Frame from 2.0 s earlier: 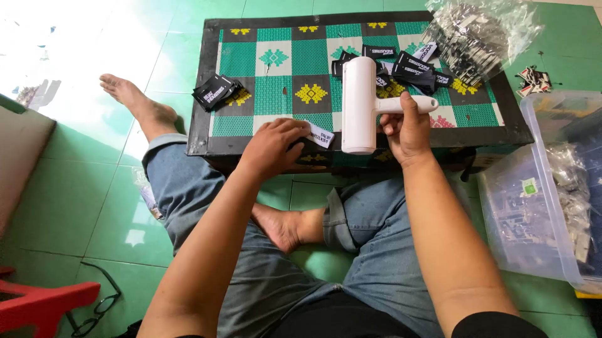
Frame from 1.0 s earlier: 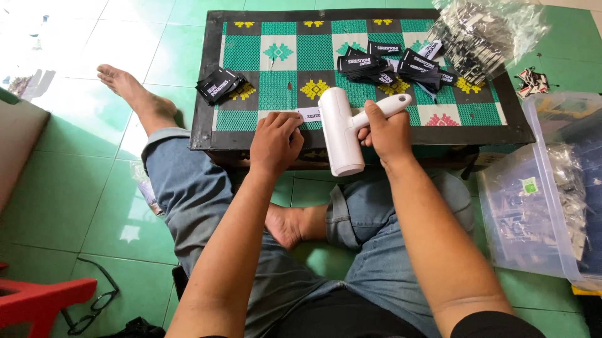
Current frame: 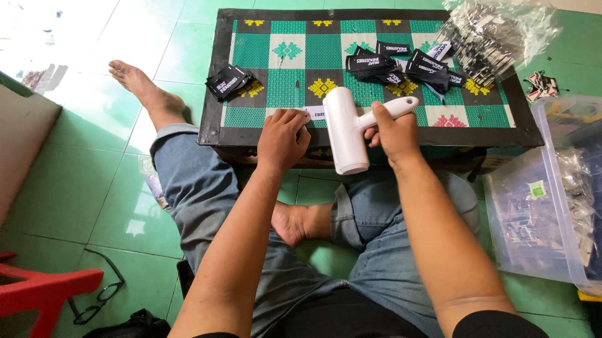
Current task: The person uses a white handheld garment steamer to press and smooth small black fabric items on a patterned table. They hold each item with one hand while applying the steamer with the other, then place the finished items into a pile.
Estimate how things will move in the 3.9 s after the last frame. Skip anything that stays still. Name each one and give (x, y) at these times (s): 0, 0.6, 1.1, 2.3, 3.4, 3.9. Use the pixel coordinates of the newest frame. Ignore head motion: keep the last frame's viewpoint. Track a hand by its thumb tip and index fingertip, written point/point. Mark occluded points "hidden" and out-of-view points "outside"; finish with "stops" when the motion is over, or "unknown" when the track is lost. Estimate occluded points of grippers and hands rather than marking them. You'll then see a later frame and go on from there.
white handheld roller (steamer): (354, 127) (358, 123) (372, 115) (341, 117) (346, 118) (356, 117)
black and white fabric label: (315, 113) (317, 113) (291, 97) (306, 105) (311, 108) (316, 109)
right hand: (375, 103)/(370, 119) (380, 99)/(375, 114) (406, 96)/(397, 108) (365, 91)/(359, 108) (372, 99)/(364, 118) (380, 94)/(373, 113)

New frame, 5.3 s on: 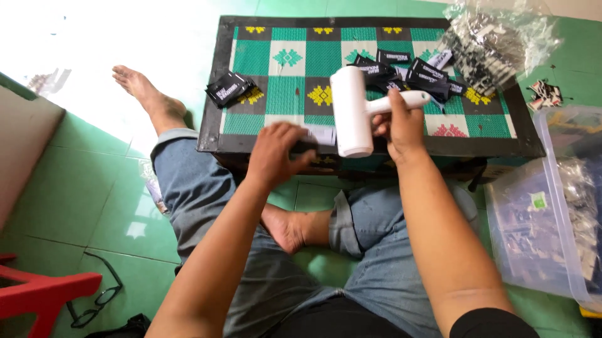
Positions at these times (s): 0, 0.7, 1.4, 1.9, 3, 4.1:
white handheld roller (steamer): (360, 110) (368, 113) (408, 100) (406, 99) (343, 129) (357, 133)
black and white fabric label: (318, 135) (228, 82) (225, 90) stops
black and white fabric label: (371, 69) (371, 69) (365, 71) (302, 109) (308, 122) (314, 121)
left hand: (311, 155)/(306, 134) (226, 83)/(212, 70) (347, 76)/(343, 68) (310, 97)/(319, 101) (310, 134)/(309, 125) (305, 136)/(304, 129)
right hand: (392, 90)/(386, 101) (407, 97)/(397, 108) (450, 89)/(419, 114) (446, 88)/(418, 112) (368, 106)/(363, 123) (382, 107)/(376, 125)

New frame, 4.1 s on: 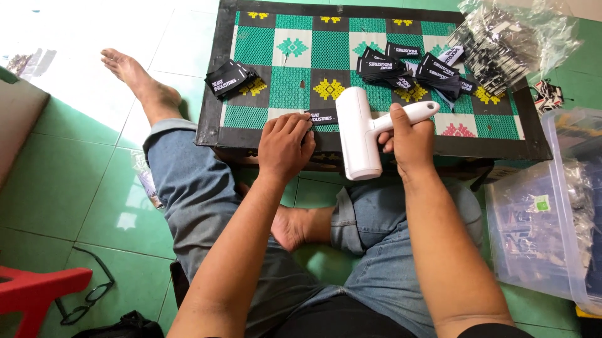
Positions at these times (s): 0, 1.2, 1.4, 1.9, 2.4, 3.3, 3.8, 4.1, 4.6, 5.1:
white handheld roller (steamer): (366, 131) (360, 134) (359, 131) (366, 134) (361, 136) (387, 112) (387, 112) (387, 115) (380, 119) (355, 136)
black and white fabric label: (322, 116) (319, 117) (318, 117) (322, 118) (320, 119) (325, 125) (325, 122) (336, 125) (335, 120) (321, 119)
left hand: (311, 133)/(310, 125) (311, 132)/(309, 125) (311, 132)/(308, 126) (310, 134)/(309, 126) (311, 134)/(308, 125) (340, 154)/(337, 131) (341, 164)/(335, 133) (329, 152)/(315, 134) (329, 152)/(320, 125) (322, 156)/(317, 128)
right hand: (394, 105)/(386, 123) (382, 110)/(375, 129) (388, 106)/(379, 126) (389, 110)/(383, 130) (384, 113)/(376, 131) (431, 94)/(414, 111) (432, 95)/(417, 107) (431, 97)/(416, 110) (416, 97)/(406, 111) (379, 113)/(370, 131)

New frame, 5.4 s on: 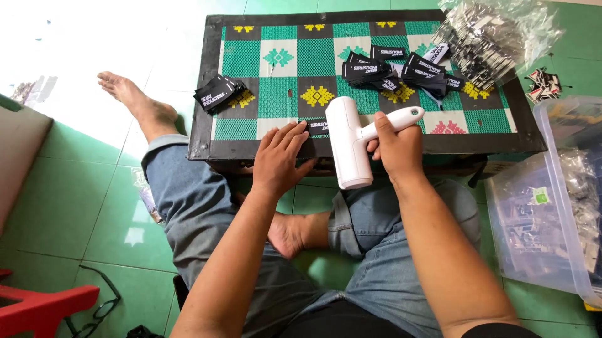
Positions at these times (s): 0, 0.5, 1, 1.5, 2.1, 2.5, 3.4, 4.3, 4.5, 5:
white handheld roller (steamer): (357, 139) (349, 141) (340, 141) (344, 138) (348, 135) (363, 138) (375, 130) (351, 133) (350, 130) (357, 135)
black and white fabric label: (316, 126) (312, 126) (305, 125) (309, 127) (312, 126) (319, 127) (302, 121) (309, 127) stops
left hand: (313, 161)/(307, 135) (312, 161)/(306, 135) (312, 159)/(306, 135) (312, 159)/(306, 135) (311, 160)/(306, 135) (312, 160)/(307, 135) (294, 138)/(291, 129) (305, 148)/(304, 137) stops
right hand: (380, 113)/(370, 138) (371, 118)/(364, 140) (360, 117)/(353, 140) (365, 113)/(355, 137) (373, 110)/(362, 134) (386, 113)/(377, 136) (406, 108)/(398, 123) (367, 105)/(363, 129) (372, 102)/(364, 127) (374, 105)/(371, 128)

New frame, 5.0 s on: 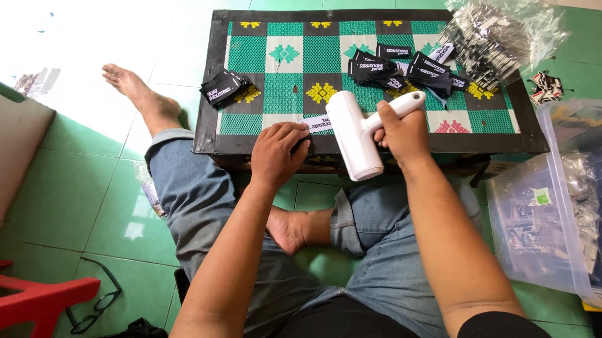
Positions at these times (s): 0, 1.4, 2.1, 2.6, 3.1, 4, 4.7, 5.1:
white handheld roller (steamer): (362, 131) (363, 128) (383, 124) (380, 126) (381, 125) (382, 126) (382, 126) (369, 125)
black and white fabric label: (318, 123) (318, 124) (310, 116) (304, 116) (317, 116) stops
left hand: (307, 142)/(308, 134) (307, 142)/(307, 135) (304, 145)/(304, 123) (305, 137)/(303, 122) (313, 144)/(312, 126) (317, 152)/(307, 123) (319, 145)/(312, 123) (319, 146)/(310, 125)
right hand: (380, 101)/(376, 125) (386, 101)/(378, 123) (416, 100)/(408, 114) (412, 102)/(404, 116) (412, 101)/(405, 116) (413, 102)/(407, 116) (413, 102)/(407, 116) (402, 98)/(393, 114)

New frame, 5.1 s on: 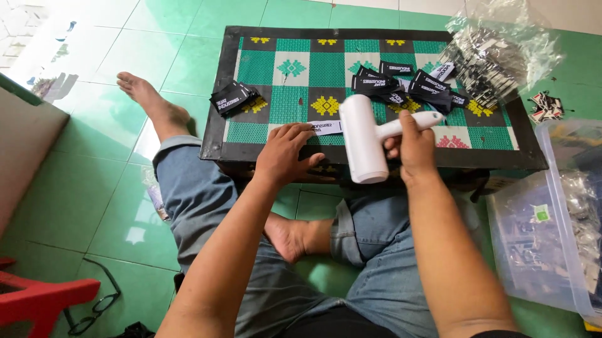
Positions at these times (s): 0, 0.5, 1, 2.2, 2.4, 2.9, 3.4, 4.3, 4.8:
white handheld roller (steamer): (372, 136) (358, 141) (345, 140) (342, 139) (352, 141) (350, 142) (374, 122) (373, 129) (404, 118)
black and white fabric label: (325, 128) (318, 127) (311, 126) (313, 128) (314, 128) (313, 128) (325, 127) (259, 104) (225, 98)
left hand: (322, 155)/(314, 135) (310, 143)/(313, 134) (309, 143)/(312, 135) (309, 141)/(312, 135) (307, 142)/(312, 135) (306, 142)/(312, 135) (307, 143)/(312, 135) (244, 106)/(245, 99) (273, 104)/(272, 94)
right hand: (404, 112)/(395, 127) (378, 117)/(372, 137) (361, 116)/(355, 143) (357, 113)/(351, 138) (366, 115)/(362, 142) (367, 118)/(362, 140) (409, 103)/(397, 120) (409, 111)/(399, 120) (448, 113)/(421, 125)

